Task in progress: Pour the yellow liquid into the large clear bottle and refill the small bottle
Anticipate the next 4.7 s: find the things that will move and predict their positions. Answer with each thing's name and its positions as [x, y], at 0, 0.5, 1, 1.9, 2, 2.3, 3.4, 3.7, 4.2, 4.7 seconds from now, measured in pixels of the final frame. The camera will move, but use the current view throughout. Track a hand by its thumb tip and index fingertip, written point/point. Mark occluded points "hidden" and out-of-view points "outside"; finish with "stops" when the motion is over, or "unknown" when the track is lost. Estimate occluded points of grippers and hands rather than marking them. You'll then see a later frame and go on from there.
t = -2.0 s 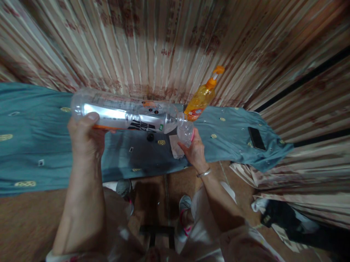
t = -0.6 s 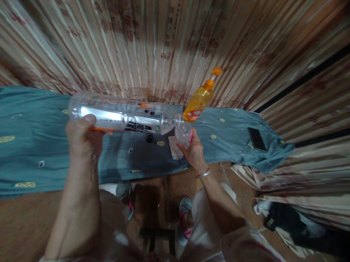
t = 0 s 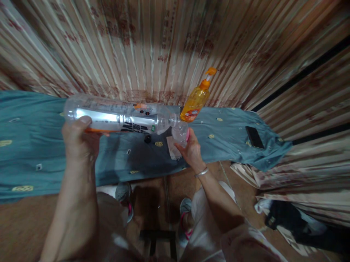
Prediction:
large clear plastic bottle with silver and orange label: [120, 117] [120, 118] [119, 118] [119, 117] [119, 117] [119, 117] [136, 117] [139, 119] [148, 122] [145, 119]
small clear bottle with pink label: [180, 134] [181, 133] [181, 133] [181, 133] [181, 133] [181, 133] [182, 133] [191, 130] [193, 130] [186, 128]
left hand: [93, 118]/[86, 100] [92, 118]/[87, 102] [91, 118]/[86, 102] [90, 118]/[81, 98] [90, 118]/[81, 98] [89, 119]/[84, 101] [107, 124]/[112, 123] [110, 125]/[116, 126] [118, 122]/[124, 121] [116, 119]/[120, 121]

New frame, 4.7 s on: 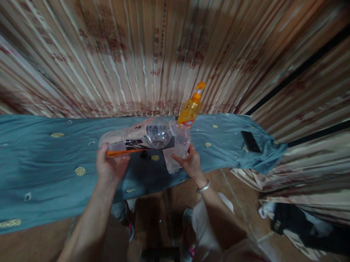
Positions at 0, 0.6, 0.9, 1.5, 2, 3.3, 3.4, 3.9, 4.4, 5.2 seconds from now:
large clear plastic bottle with silver and orange label: [140, 138] [130, 137] [125, 137] [120, 139] [119, 139] [114, 138] [113, 138] stops
small clear bottle with pink label: [182, 141] [178, 143] stops
left hand: [109, 142]/[114, 142] [99, 142]/[103, 142] [94, 142]/[98, 140] [86, 142]/[91, 131] [85, 142]/[89, 131] [83, 143]/[78, 128] [82, 144]/[78, 128] [84, 145]/[74, 126] [84, 145]/[74, 126] [81, 148]/[71, 123]

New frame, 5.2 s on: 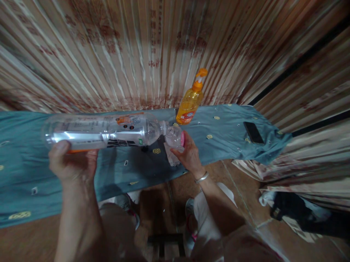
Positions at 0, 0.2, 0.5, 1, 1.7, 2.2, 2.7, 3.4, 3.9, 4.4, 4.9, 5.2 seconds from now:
left hand: [74, 142]/[61, 117] [73, 143]/[61, 117] [71, 143]/[61, 117] [68, 144]/[56, 119] [71, 144]/[52, 116] [71, 145]/[55, 118] [71, 145]/[52, 117] [72, 145]/[53, 118] [68, 144]/[53, 119] [66, 144]/[52, 119] [65, 145]/[55, 120] [69, 144]/[55, 123]

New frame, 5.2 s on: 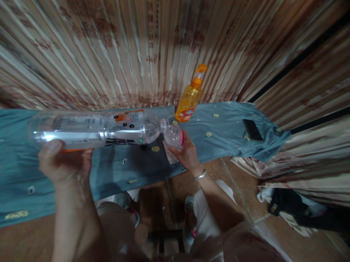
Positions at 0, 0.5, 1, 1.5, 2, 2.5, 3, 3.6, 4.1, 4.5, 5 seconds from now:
large clear plastic bottle with silver and orange label: [97, 129] [99, 129] [100, 129] [102, 130] [104, 130] [105, 130] [104, 130] stops
left hand: [63, 141]/[48, 119] [62, 142]/[48, 117] [64, 142]/[52, 123] [62, 142]/[52, 123] [64, 140]/[42, 112] [65, 141]/[49, 117] [64, 141]/[49, 113] [65, 142]/[50, 115] [65, 142]/[44, 112] [65, 142]/[47, 115] [65, 142]/[44, 113]

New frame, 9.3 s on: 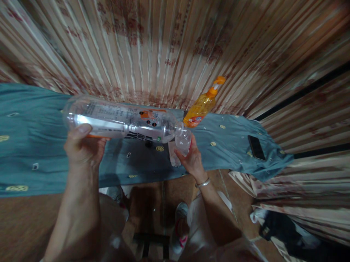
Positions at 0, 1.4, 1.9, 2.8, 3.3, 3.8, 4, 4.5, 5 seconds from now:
left hand: [91, 124]/[78, 94] [90, 124]/[80, 96] [88, 124]/[81, 96] [91, 124]/[80, 95] [90, 124]/[76, 94] [91, 123]/[73, 91] [90, 124]/[72, 90] [90, 123]/[76, 93] [91, 123]/[72, 91]

